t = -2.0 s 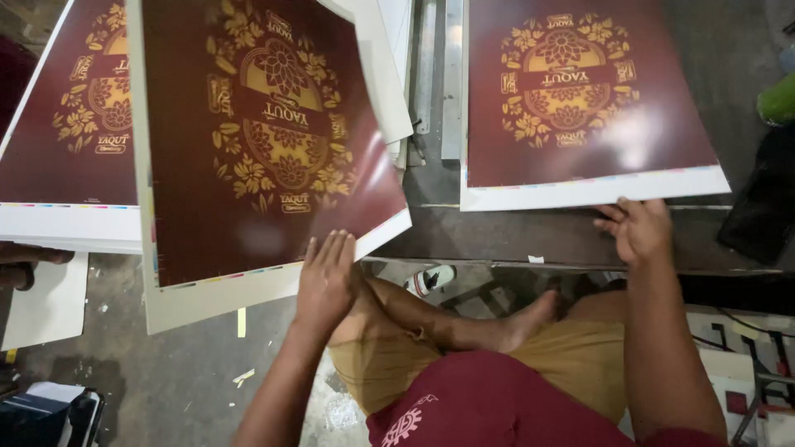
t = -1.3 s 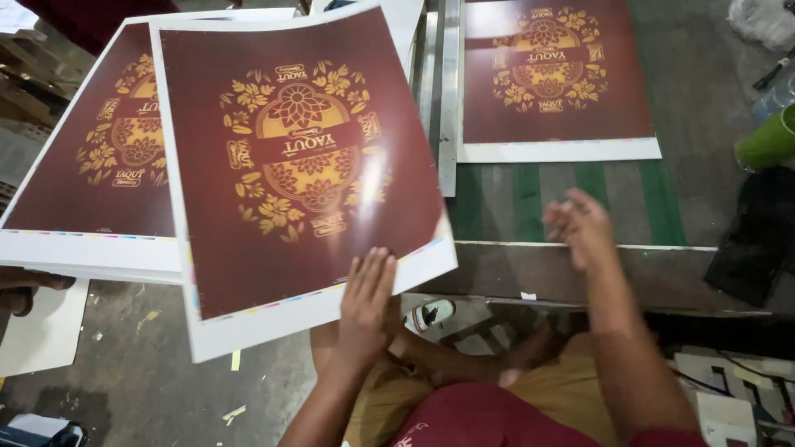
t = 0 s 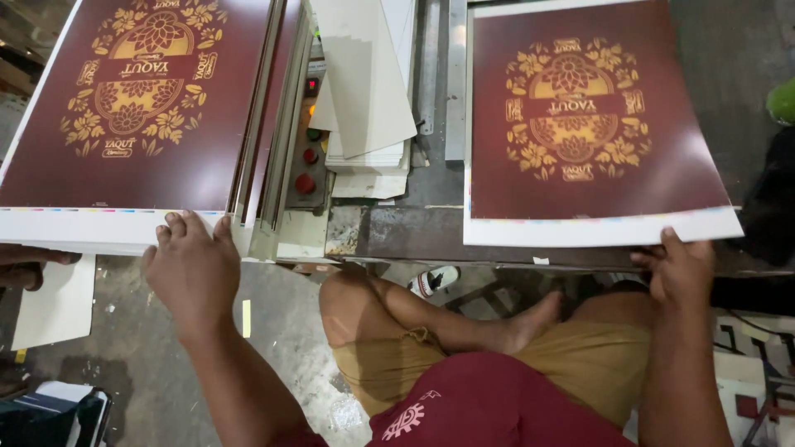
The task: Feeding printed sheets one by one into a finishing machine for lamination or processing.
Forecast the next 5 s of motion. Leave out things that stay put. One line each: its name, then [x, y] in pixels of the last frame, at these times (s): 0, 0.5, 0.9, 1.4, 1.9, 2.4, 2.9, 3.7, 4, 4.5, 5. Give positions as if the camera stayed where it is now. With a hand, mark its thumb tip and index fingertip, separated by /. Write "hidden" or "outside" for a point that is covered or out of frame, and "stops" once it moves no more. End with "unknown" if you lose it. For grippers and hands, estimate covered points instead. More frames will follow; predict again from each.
maroon and gold printed sheet: [579, 112] [588, 39] [588, 39] [588, 39] hidden hidden hidden hidden hidden hidden hidden
maroon and gold printed sheet: [143, 81] [155, 96] [444, 149] [632, 109] [673, 120] [654, 112] [560, 66] outside outside outside hidden
maroon and gold printed sheet: hidden hidden [131, 66] [131, 66] [131, 66] [131, 66] [131, 66] [184, 109] [328, 127] [543, 101] [571, 87]
left hand: [223, 218]/[182, 212] [196, 208]/[192, 243] [500, 225]/[486, 249] [631, 253]/[617, 235] [551, 240]/[551, 220] [236, 198]/[174, 186] [199, 219]/[166, 210] [272, 229]/[273, 227] [474, 240]/[465, 237] [239, 203]/[193, 186] [209, 216]/[176, 211]
right hand: [666, 230]/[678, 214] [657, 187]/[667, 172] [508, 285]/[499, 245] [532, 258]/[526, 258] [645, 237]/[647, 221] [687, 242]/[695, 220] [641, 188]/[650, 168] [516, 199]/[515, 187] [439, 287]/[437, 260] [642, 225]/[653, 212] [667, 207]/[676, 192]

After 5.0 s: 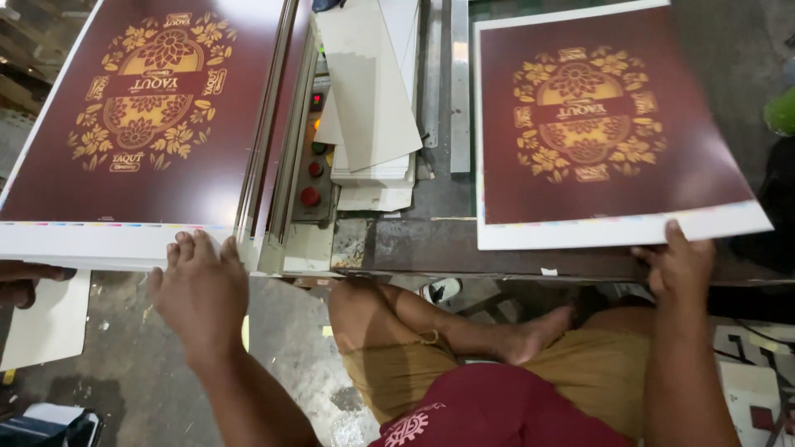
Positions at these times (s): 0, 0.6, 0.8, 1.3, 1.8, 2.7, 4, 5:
maroon and gold printed sheet: [591, 118] [607, 15] [607, 15] [607, 15] [607, 15] hidden hidden hidden
maroon and gold printed sheet: [152, 97] [105, 117] [199, 127] [405, 120] [579, 142] [574, 67] [574, 67] hidden
maroon and gold printed sheet: hidden [150, 94] [150, 94] [150, 94] [150, 94] [161, 106] [554, 151] [577, 56]
left hand: [228, 239]/[195, 234] [164, 240]/[170, 264] [302, 235]/[302, 236] [510, 255]/[497, 233] [255, 234]/[191, 230] [205, 232]/[198, 247] [269, 224]/[218, 213] [214, 215]/[202, 244]
right hand: [670, 222]/[678, 207] [614, 173]/[625, 165] [534, 215]/[532, 201] [515, 251]/[511, 239] [673, 259]/[678, 246] [632, 194]/[642, 183] [673, 263]/[683, 244] [632, 195]/[649, 183]

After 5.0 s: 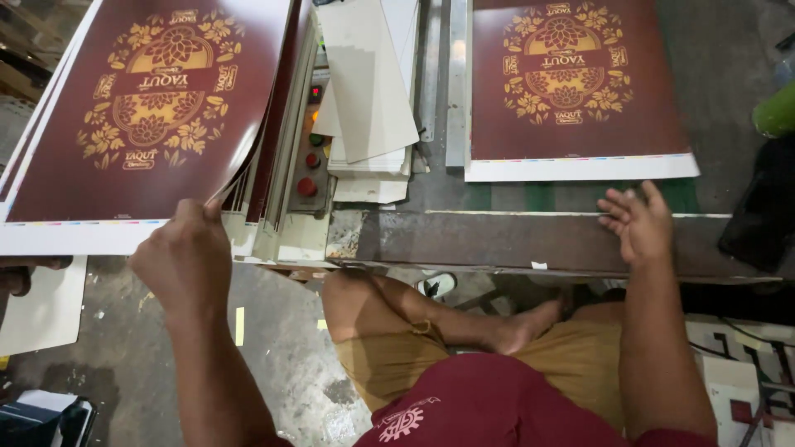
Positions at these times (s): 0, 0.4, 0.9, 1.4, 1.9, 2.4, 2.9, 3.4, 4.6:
maroon and gold printed sheet: [161, 93] [158, 95] [384, 101] [562, 131] [573, 120] [560, 65] [544, 45] [544, 45] hidden
maroon and gold printed sheet: hidden [260, 89] [195, 101] [195, 101] [201, 94] [207, 106] [338, 134] [479, 116] [564, 82]
maroon and gold printed sheet: hidden [57, 120] [57, 120] [57, 120] [57, 120] [57, 120] [57, 120] [57, 120] [126, 96]
left hand: [211, 200]/[199, 229] [184, 196]/[193, 216] [501, 241]/[488, 237] [335, 221]/[314, 197] [283, 251]/[260, 219] [272, 239]/[269, 224] [456, 238]/[451, 229] [403, 225]/[393, 203] [225, 217]/[217, 233]
right hand: [628, 192]/[645, 181] [578, 236]/[576, 219] [457, 281]/[463, 254] [649, 251]/[652, 242] [651, 239]/[651, 228] [628, 169]/[624, 166] [459, 279]/[459, 234] [553, 237]/[553, 234] [612, 183]/[607, 180]

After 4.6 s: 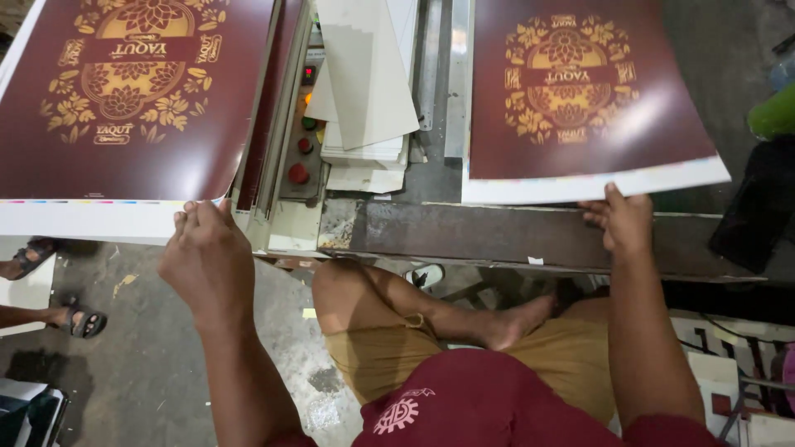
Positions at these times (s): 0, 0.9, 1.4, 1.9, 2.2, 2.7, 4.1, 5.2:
maroon and gold printed sheet: [571, 81] [592, 3] [592, 3] hidden hidden hidden hidden hidden
maroon and gold printed sheet: [130, 65] [321, 125] [445, 116] [584, 129] [573, 118] [567, 37] hidden hidden
maroon and gold printed sheet: hidden [134, 49] [134, 49] [134, 49] [134, 49] [134, 49] [594, 87] outside
maroon and gold printed sheet: hidden hidden hidden hidden hidden hidden [141, 47] [152, 71]
left hand: [222, 203]/[213, 219] [453, 227]/[448, 230] [445, 235]/[435, 215] [255, 205]/[202, 194] [226, 211]/[185, 200] [205, 208]/[198, 199] [238, 200]/[178, 189] [224, 200]/[223, 210]
right hand: [608, 185]/[603, 182] [460, 280]/[453, 246] [531, 238]/[529, 230] [644, 251]/[651, 240] [629, 231]/[632, 223] [623, 119]/[617, 120] [641, 240]/[648, 230] [575, 205]/[575, 191]

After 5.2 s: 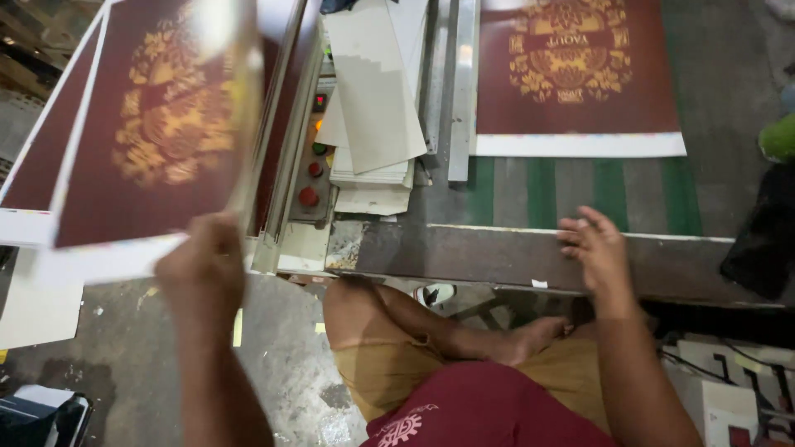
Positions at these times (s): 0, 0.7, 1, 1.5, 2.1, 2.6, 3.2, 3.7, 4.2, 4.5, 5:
maroon and gold printed sheet: [168, 106] [386, 141] [503, 129] [568, 132] [579, 52] outside outside outside hidden hidden hidden
maroon and gold printed sheet: [50, 137] [50, 137] [50, 137] [50, 137] [50, 137] [164, 73] [237, 102] [476, 119] [587, 136] [577, 83] [581, 18]
maroon and gold printed sheet: hidden hidden hidden hidden hidden hidden [54, 133] [54, 133] [54, 133] [185, 65] [218, 67]
left hand: [231, 221]/[230, 230] [491, 276]/[475, 253] [321, 203]/[291, 178] [262, 205]/[207, 189] [232, 220]/[182, 216] [221, 223]/[204, 238] [339, 236]/[326, 254] [363, 248]/[358, 215] [272, 229]/[222, 195] [272, 210]/[237, 183] [265, 212]/[258, 220]
right hand: [582, 223]/[582, 209] [503, 259]/[500, 255] [581, 251]/[584, 245] [654, 258]/[662, 250] [634, 182]/[639, 177] [614, 144]/[629, 139] [473, 257]/[469, 235] [565, 240]/[567, 229] [647, 253]/[652, 242] [625, 179]/[626, 172] [581, 174]/[597, 165]

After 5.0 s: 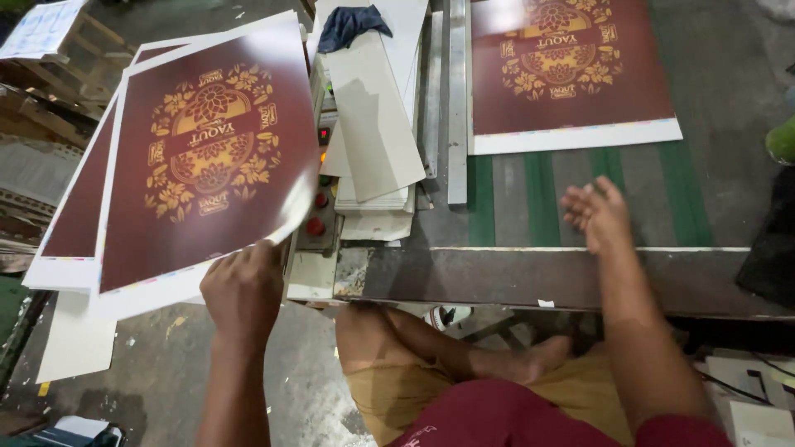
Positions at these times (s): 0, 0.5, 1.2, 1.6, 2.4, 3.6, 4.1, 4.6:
maroon and gold printed sheet: [214, 143] [263, 141] [572, 150] [568, 113] [564, 49] hidden hidden hidden
maroon and gold printed sheet: [77, 205] [77, 205] [77, 205] [244, 147] [255, 125] [568, 168] [554, 94] [527, 68]
maroon and gold printed sheet: hidden hidden hidden hidden [161, 222] [240, 180] [236, 160] [351, 175]
left hand: [274, 247]/[268, 255] [387, 265]/[371, 254] [298, 273]/[280, 234] [294, 279]/[286, 248] [304, 241]/[300, 225] [285, 265]/[279, 254] [295, 272]/[289, 257] [463, 304]/[462, 272]
right hand: [585, 188]/[601, 178] [464, 257]/[455, 231] [678, 271]/[686, 251] [668, 208]/[670, 199] [552, 218]/[546, 204] [674, 290]/[671, 280] [643, 192]/[632, 193] [495, 282]/[480, 264]

